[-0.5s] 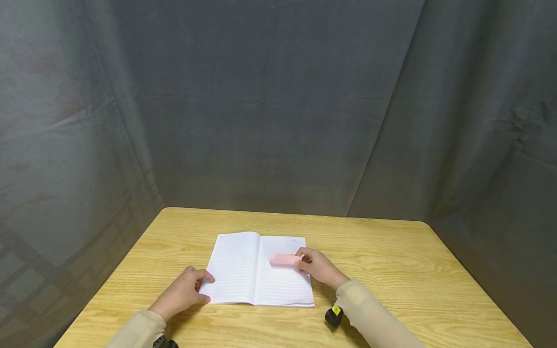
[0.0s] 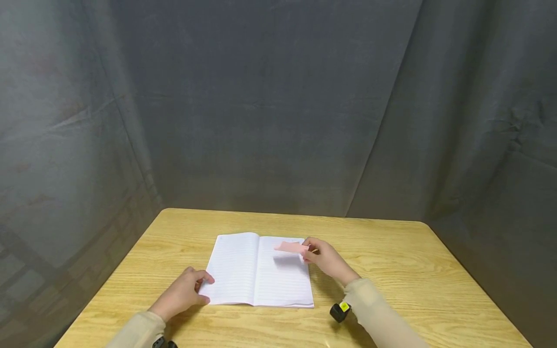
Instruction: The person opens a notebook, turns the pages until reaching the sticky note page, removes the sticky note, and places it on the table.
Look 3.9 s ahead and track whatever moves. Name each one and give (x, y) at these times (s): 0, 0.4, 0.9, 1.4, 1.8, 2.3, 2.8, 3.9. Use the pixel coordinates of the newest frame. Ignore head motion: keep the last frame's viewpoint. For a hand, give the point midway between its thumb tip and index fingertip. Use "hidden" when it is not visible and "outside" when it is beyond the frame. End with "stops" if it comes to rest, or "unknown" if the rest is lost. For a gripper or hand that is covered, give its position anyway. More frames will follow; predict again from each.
pink sticky note: (292, 248) (320, 231) (326, 245) (325, 252) (324, 252) stops
right hand: (306, 255) (333, 239) (339, 251) (338, 258) (339, 260) (339, 263) (337, 265) (342, 263)

